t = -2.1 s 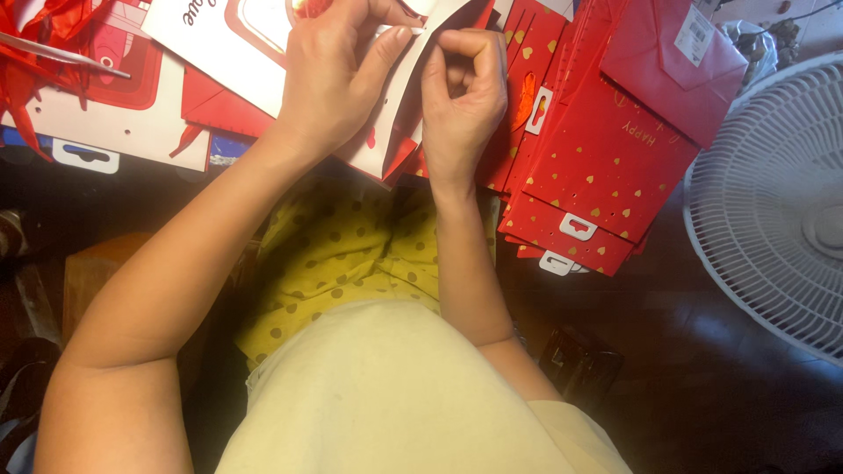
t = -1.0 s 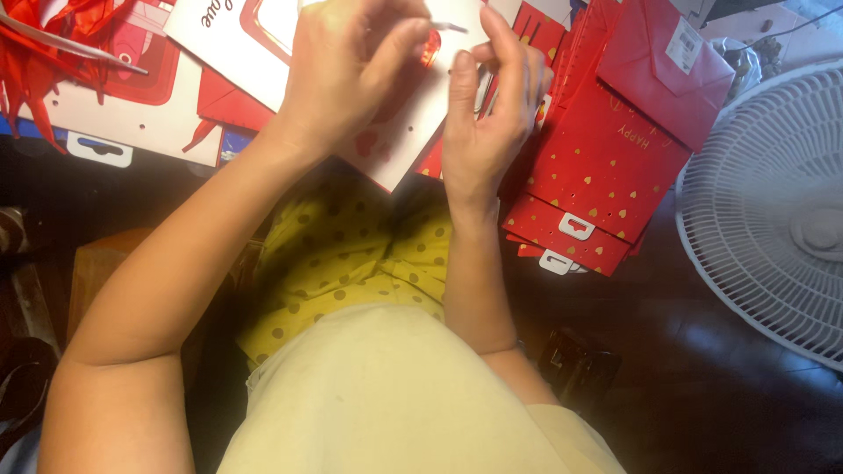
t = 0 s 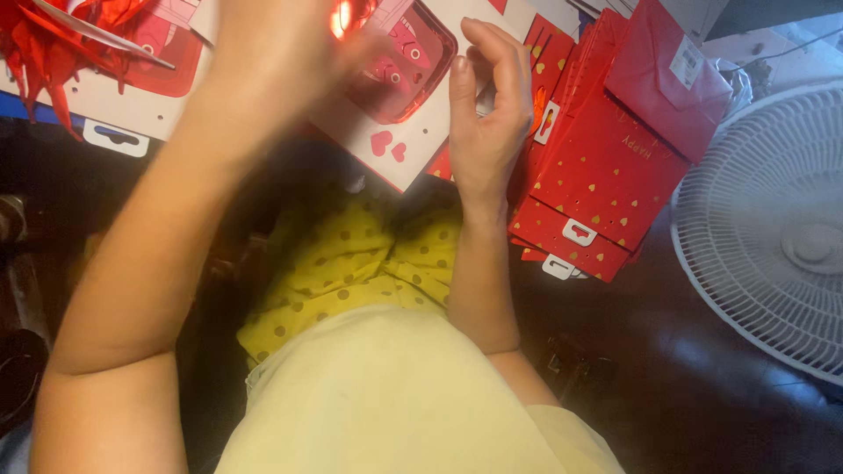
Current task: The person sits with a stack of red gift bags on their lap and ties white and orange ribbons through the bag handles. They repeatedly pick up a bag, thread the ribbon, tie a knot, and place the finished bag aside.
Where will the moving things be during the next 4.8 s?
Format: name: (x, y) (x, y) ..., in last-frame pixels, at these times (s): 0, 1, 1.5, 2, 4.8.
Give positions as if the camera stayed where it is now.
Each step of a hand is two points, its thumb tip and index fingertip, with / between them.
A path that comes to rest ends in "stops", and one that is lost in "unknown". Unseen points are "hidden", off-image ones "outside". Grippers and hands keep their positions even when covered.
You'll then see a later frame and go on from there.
white Love gift bag with pink jar picture: (369, 59) outside outside outside outside
right hand: (461, 61)/(469, 31) (616, 42)/(597, 29) (562, 63)/(563, 58) (570, 68)/(564, 67) outside

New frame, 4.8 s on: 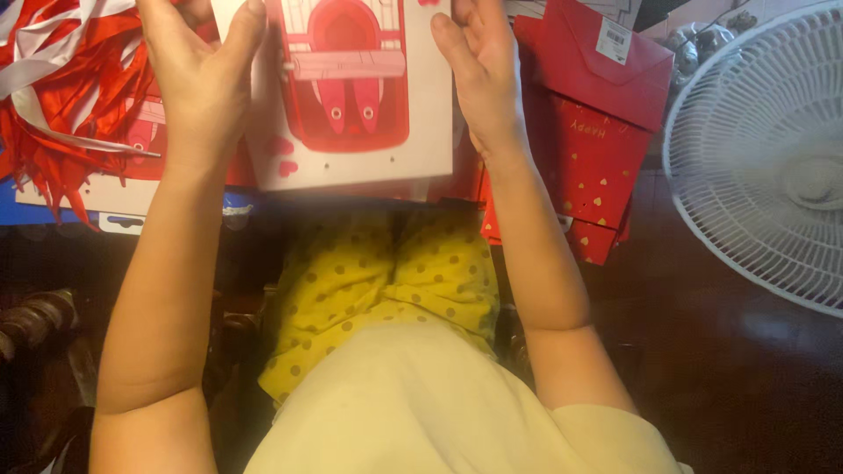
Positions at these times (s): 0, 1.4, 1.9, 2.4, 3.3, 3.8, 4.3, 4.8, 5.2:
white Love gift bag with pink jar picture: (349, 59) (375, 119) (566, 136) (565, 144) (569, 113) stops
red Happy gift bag with gold hearts: (305, 90) (305, 90) (305, 90) (305, 90) (305, 90) (292, 100) stops
white ribbon handle: hidden hidden (397, 95) (397, 95) (397, 95) (396, 81) (385, 60) (371, 70) (371, 63)
right hand: (440, 16)/outside (442, 106)/(478, 54) (657, 146)/(705, 108) (549, 132)/(560, 90) (423, 123)/(416, 85) (390, 134)/(402, 109) (385, 132)/(393, 107) (392, 137)/(394, 103) (392, 127)/(400, 93)

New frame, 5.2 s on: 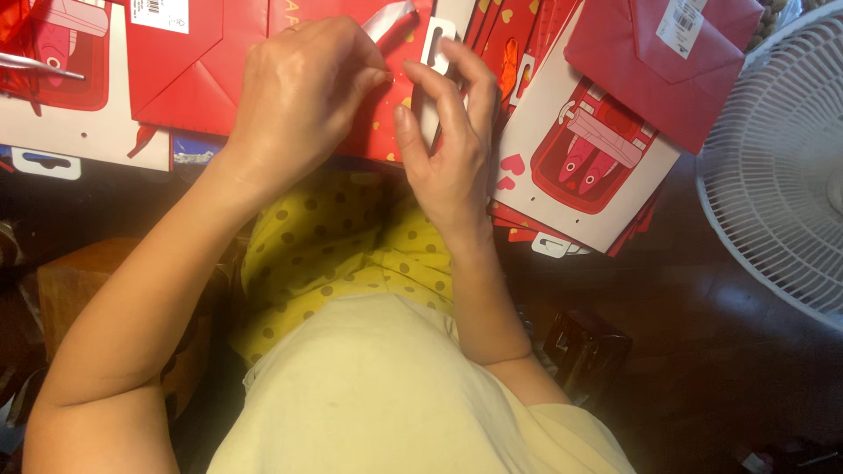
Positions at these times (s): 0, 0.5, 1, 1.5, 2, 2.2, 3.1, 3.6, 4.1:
white ribbon handle: (385, 22) (350, 18) (360, 19) (339, 17) (340, 27) (340, 35) (333, 45) (339, 57) (347, 46)
left hand: (372, 72)/(361, 71) (364, 58)/(361, 53) (378, 73)/(373, 70) (350, 39)/(346, 36) (358, 43)/(359, 39) (355, 52)/(362, 39) (340, 75)/(338, 76) (349, 81)/(360, 62) (337, 34)/(336, 25)
right hand: (405, 108)/(419, 66) (410, 90)/(406, 66) (409, 94)/(417, 68) (395, 87)/(406, 65) (378, 72)/(393, 63) (374, 68)/(392, 66) (374, 87)/(382, 78) (383, 79)/(398, 69) (420, 66)/(425, 51)

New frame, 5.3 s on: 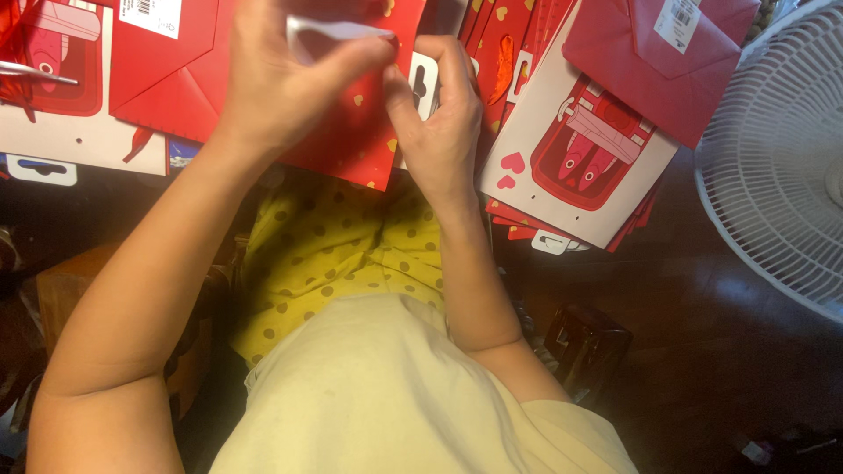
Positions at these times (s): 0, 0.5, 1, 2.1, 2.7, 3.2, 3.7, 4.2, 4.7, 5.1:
red Happy gift bag with gold hearts: (261, 68) (256, 68) (258, 66) (260, 71) (233, 70) (235, 57) (237, 47) (264, 57) (247, 39) (273, 14)
white ribbon handle: (323, 29) (288, 28) (297, 25) (297, 33) outside (138, 20) (3, 46) stops
left hand: (360, 38)/(351, 7) (349, 13)/(350, 11) (359, 20)/(354, 2) (345, 17)/(356, 15) outside unknown
right hand: (392, 74)/(410, 55) (396, 55)/(401, 8) (389, 55)/(391, 17) (392, 51)/(400, 26) outside unknown

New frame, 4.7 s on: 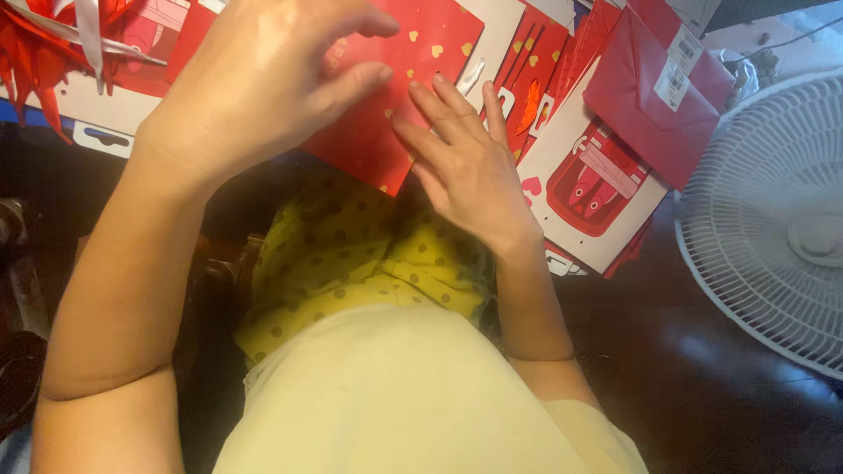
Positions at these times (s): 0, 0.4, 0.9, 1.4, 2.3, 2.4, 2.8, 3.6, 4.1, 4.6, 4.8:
red Happy gift bag with gold hearts: (336, 59) (360, 43) (357, 36) (490, 40) (380, 50) (378, 50) (363, 49) (357, 54) (366, 63) (365, 67) (360, 70)
white ribbon handle: hidden hidden hidden (497, 99) (464, 83) (464, 81) (453, 76) (427, 69) (414, 61) (416, 50) (421, 57)
left hand: (366, 65)/(360, 19) (359, 48)/(361, 15) unknown
right hand: (418, 163)/(404, 125) (402, 143)/(402, 111) (399, 125)/(392, 103) (551, 115)/(560, 82) (436, 126)/(465, 109) (433, 133)/(460, 113) (425, 127)/(451, 105) (412, 135)/(446, 94) (466, 132)/(487, 117) (449, 128)/(466, 88) (449, 135)/(460, 108)

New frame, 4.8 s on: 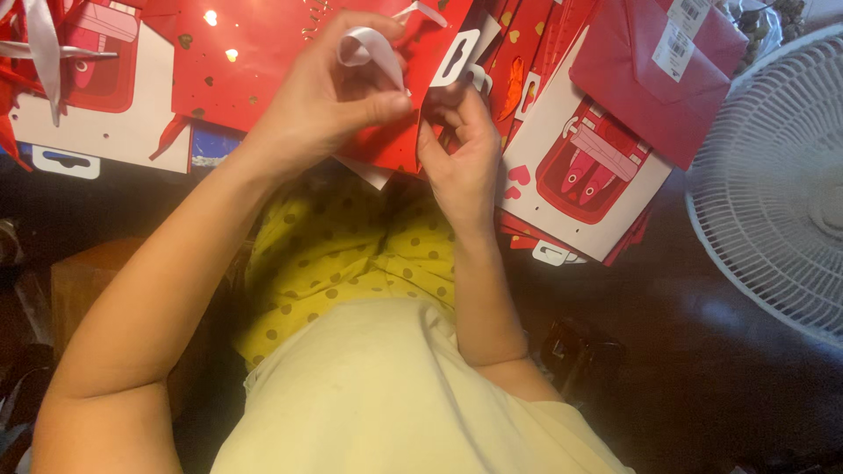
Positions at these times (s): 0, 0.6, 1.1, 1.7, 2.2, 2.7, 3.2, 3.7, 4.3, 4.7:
red Happy gift bag with gold hearts: (314, 59) (310, 62) (307, 60) (313, 61) (317, 61) (294, 80) (288, 90) (281, 90) stops
white ribbon handle: (369, 42) (370, 74) (369, 72) (372, 70) (369, 63) (310, 77) (248, 91) (266, 64) (230, 46) (223, 37)
left hand: (398, 101)/(398, 54) (404, 97)/(397, 95) (402, 101)/(390, 97) (401, 93)/(389, 94) (392, 75)/(381, 77) (389, 63)/(393, 40) (390, 55)/(386, 42) (406, 74)/(400, 41) (395, 67)/(405, 51) (379, 52)/(375, 53)
right hand: (419, 124)/(429, 93) (425, 110)/(430, 93) (427, 116)/(436, 101) (430, 112)/(441, 107) (432, 114)/(442, 88) (417, 131)/(430, 97) (425, 87)/(436, 32) (419, 96)/(439, 46) (419, 99)/(458, 42) (475, 99)/(472, 53)

